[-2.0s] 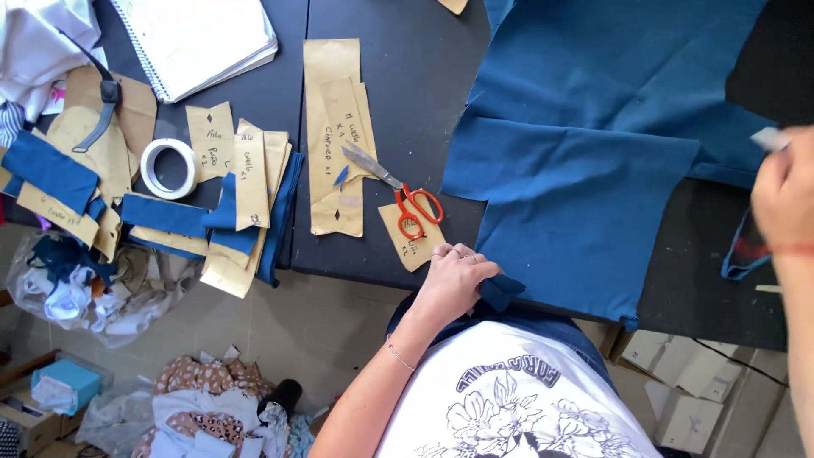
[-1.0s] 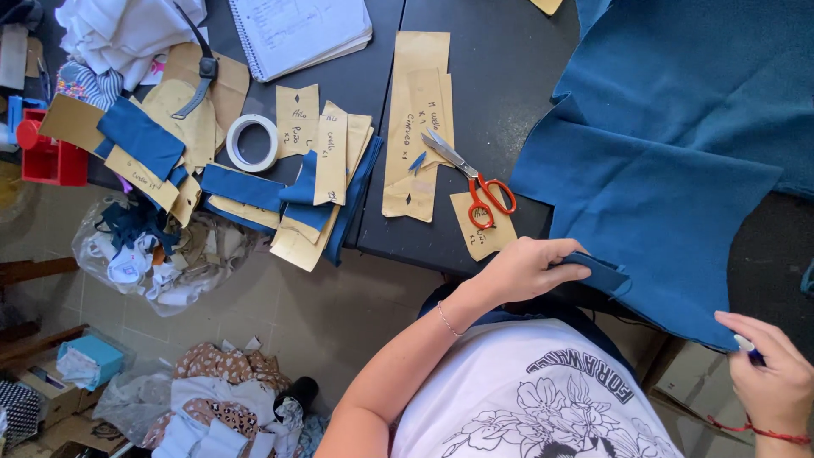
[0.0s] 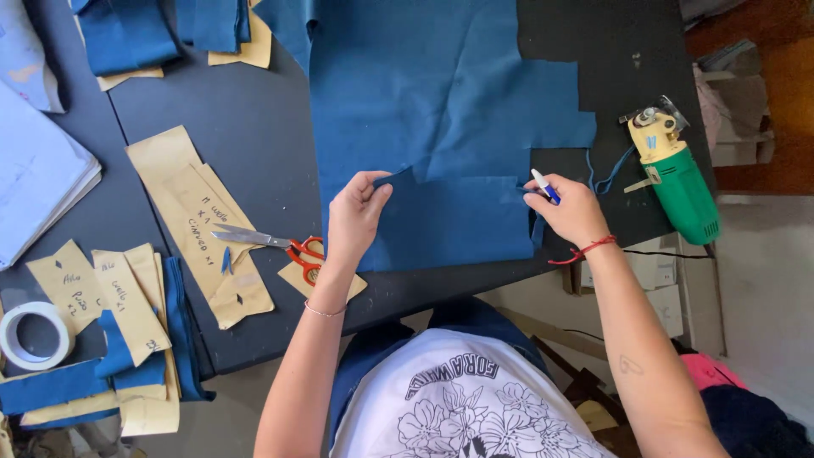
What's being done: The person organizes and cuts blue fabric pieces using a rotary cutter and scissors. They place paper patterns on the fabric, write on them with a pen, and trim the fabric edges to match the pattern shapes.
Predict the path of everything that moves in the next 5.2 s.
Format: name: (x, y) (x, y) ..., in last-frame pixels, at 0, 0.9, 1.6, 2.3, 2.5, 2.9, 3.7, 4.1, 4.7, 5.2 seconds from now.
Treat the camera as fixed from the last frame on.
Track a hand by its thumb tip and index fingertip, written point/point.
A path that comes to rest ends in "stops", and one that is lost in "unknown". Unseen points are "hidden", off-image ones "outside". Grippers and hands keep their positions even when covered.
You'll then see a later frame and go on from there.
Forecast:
blue pen with white end: (549, 191) (559, 162) (541, 194) (618, 232) (623, 239) (558, 233) (594, 217) (515, 198) (511, 138) (521, 164)
small notched paper pattern marked L: (69, 285) (69, 285) (69, 285) (60, 272) (174, 257) (505, 213) (501, 203) stops
left hand: (385, 186)/(389, 182) (422, 171)/(425, 137) (279, 254)/(288, 223) (48, 280)/(38, 291) unknown
right hand: (530, 198)/(532, 187) (538, 171)/(543, 159) (521, 190)/(511, 185) (597, 220)/(581, 211) (599, 222)/(584, 213) (520, 228)/(526, 220) (580, 195)/(577, 202) (493, 217)/(496, 209) (484, 158)/(488, 151) (518, 171)/(512, 164)

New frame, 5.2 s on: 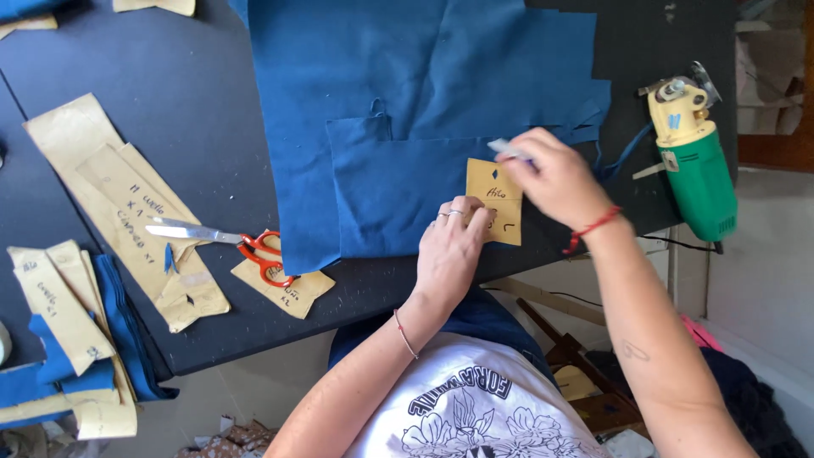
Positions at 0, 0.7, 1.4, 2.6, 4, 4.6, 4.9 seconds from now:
blue pen with white end: (519, 156) (570, 176) (542, 159) (583, 171) stops
small notched paper pattern marked L: (493, 201) (504, 186) (491, 186) (357, 129) (333, 121) stops
green electric rotary cutter: (693, 158) (693, 158) (693, 158) (693, 158) (496, 329) (495, 311) (496, 294)
left hand: (485, 227)/(488, 218) (471, 194)/(458, 177) (469, 188)/(463, 177) (334, 163)/(329, 154) (440, 240)/(436, 196) (444, 246)/(435, 196) (443, 246)/(436, 195)
right hand: (514, 165)/(507, 156) (527, 181)/(552, 173) (502, 156)/(503, 152) (609, 171)/(638, 167) (450, 332)/(497, 298) (447, 314)/(494, 284) (448, 297)/(496, 268)

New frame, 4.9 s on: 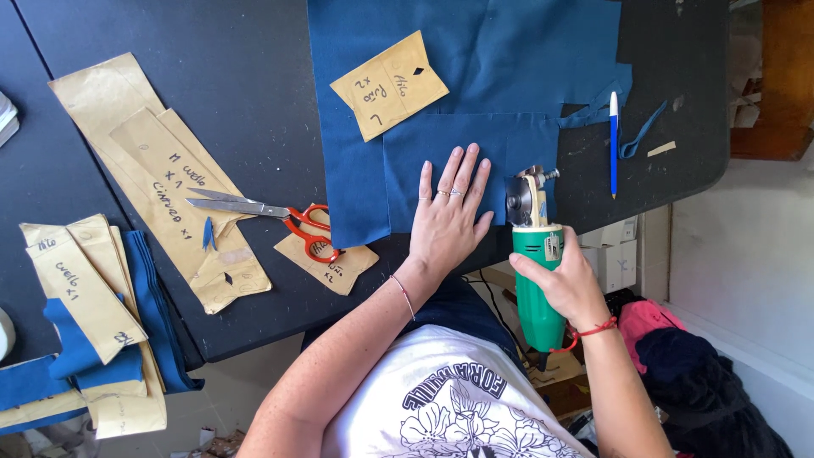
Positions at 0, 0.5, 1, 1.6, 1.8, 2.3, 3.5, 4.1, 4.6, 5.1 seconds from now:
green electric rotary cutter: (538, 260) (538, 218) (556, 218) (658, 200) (640, 221) (659, 221) (603, 117) (563, 121) (693, 150) (680, 154)
left hand: (491, 214)/(491, 161) (491, 213)/(492, 160) (492, 212)/(489, 157) (524, 188)/(553, 144) (507, 148)/(525, 119) (496, 135)/(514, 118) (542, 198)/(563, 169) (543, 195)/(563, 168) (544, 191)/(566, 165) (541, 123)/(543, 129)
right hand: (508, 257)/(543, 232) (504, 213)/(542, 192) (520, 223)/(552, 191) (653, 223)/(648, 179) (644, 249)/(620, 197) (661, 251)/(644, 200) (633, 144)/(596, 104) (598, 148)/(559, 103) (692, 173)/(704, 115) (661, 172)/(735, 129)

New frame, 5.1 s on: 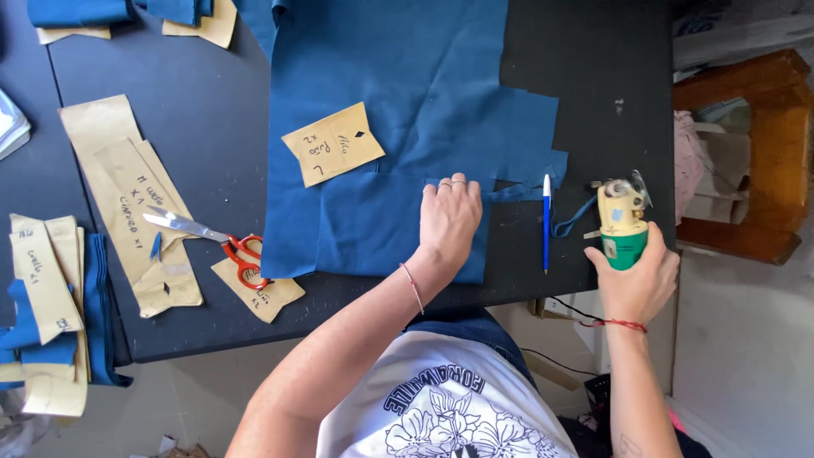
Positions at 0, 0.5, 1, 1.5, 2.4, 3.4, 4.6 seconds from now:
green electric rotary cutter: (625, 240) (610, 253) stops
orange-handled scissors: (220, 238) (220, 238) (220, 238) (220, 238) (222, 235) (173, 381) (167, 361)
small blue fabric rectangle: (469, 254) (472, 252) (473, 257) (317, 308) (141, 327) (48, 332) (129, 351)
left hand: (466, 195)/(470, 201) (459, 224)/(462, 200) (468, 242)/(457, 199) (309, 313)/(315, 287) (138, 333)/(143, 320) (42, 331)/(39, 320) (105, 362)/(98, 357)
right hand: (588, 256)/(652, 226) (472, 269)/(494, 252) (485, 268)/(502, 253) (364, 302)/(349, 243) (231, 282)/(228, 249) outside/(184, 421) (122, 438)/(159, 407)

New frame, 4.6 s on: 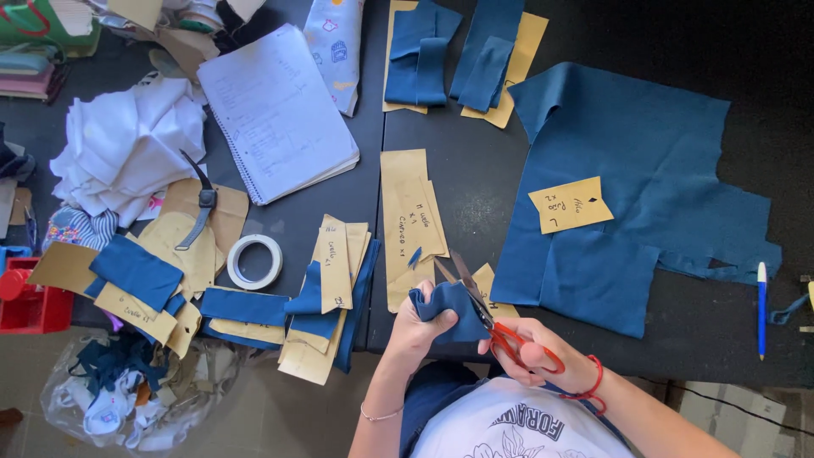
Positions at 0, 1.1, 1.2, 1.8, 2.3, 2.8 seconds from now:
blue pen with white end: (762, 310) (762, 310) (762, 310) (762, 310) (756, 311) (771, 285)
small notched paper pattern marked L: (570, 205) (570, 205) (570, 205) (569, 203) (585, 209) (419, 225)
orange-handled scissors: (487, 322) (469, 252) stops
small blue fabric rectangle: (452, 309) (488, 40) (498, 73) (498, 73) (498, 73) hidden
left hand: (454, 308)/(428, 309) (485, 58)/(481, 44) (507, 89)/(508, 61) (554, 218)/(543, 191) (561, 212)/(547, 204) (416, 246)/(401, 243)
right hand: (533, 349)/(486, 355) (482, 286)/(482, 265) (499, 290)/(497, 273) (684, 304)/(681, 291) (736, 310)/(756, 306) (762, 298)/(756, 287)

